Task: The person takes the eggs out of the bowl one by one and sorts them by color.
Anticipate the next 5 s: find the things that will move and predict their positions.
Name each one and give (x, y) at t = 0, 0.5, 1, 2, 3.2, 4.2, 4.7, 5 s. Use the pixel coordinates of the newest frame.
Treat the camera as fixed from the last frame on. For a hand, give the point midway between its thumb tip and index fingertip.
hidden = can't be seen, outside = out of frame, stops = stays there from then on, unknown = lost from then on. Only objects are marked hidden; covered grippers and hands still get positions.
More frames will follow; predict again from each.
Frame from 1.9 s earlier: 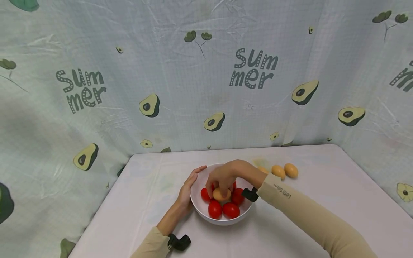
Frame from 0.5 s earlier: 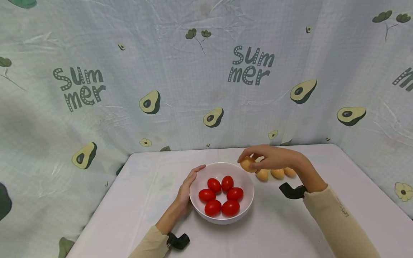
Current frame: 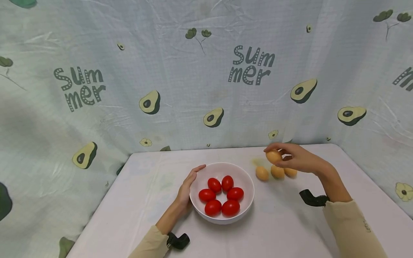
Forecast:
tan egg: (274, 157) (294, 153) (303, 156) (302, 166) stops
right hand: (267, 160) (286, 153) (296, 156) (296, 166) (299, 163) (285, 153) (272, 157) (257, 164)

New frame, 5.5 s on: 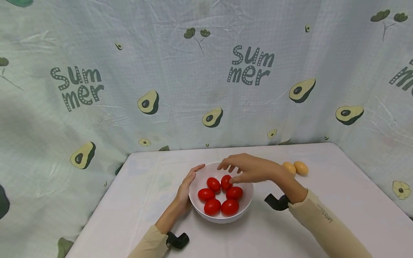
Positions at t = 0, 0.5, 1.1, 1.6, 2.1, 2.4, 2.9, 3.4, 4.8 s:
red egg: (212, 207) (212, 207) (211, 207) (209, 205) (209, 201) (211, 197) (215, 186) (234, 175) (271, 185)
right hand: (222, 178) (207, 199) (205, 208) (205, 208) (205, 203) (206, 199) (211, 189) (227, 177) (266, 185)

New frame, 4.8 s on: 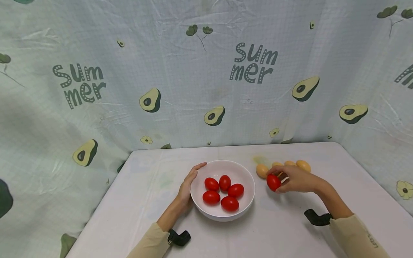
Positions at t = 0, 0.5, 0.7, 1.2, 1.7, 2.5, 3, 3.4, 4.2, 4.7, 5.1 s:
red egg: (274, 183) (274, 188) (274, 189) (274, 189) (275, 190) (271, 191) (264, 192) (281, 191) stops
right hand: (268, 183) (268, 189) (269, 190) (269, 189) (270, 190) (268, 191) (261, 192) (277, 192) stops

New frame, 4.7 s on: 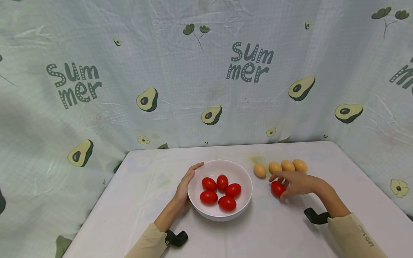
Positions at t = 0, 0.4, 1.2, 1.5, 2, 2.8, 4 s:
right hand: (273, 191) (274, 191) (275, 181) (264, 176) (241, 170) (207, 180) (202, 199)

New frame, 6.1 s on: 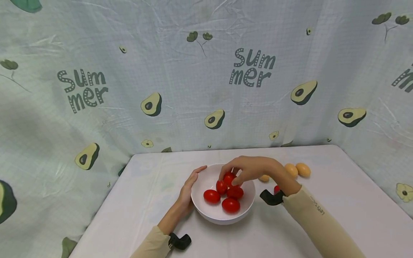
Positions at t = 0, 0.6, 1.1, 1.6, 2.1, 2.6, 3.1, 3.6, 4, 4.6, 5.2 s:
red egg: (231, 180) (258, 173) (279, 175) (294, 180) (299, 181) (299, 186) (297, 190) stops
right hand: (224, 184) (251, 179) (271, 178) (286, 181) (290, 183) (292, 187) (292, 191) stops

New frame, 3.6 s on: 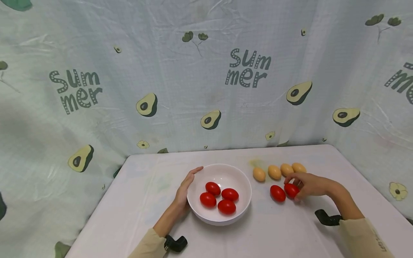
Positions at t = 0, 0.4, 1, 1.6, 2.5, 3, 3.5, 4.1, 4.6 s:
right hand: (287, 192) (287, 192) (288, 191) (287, 191) (284, 177) (255, 171) (217, 174) (207, 185) (206, 189)

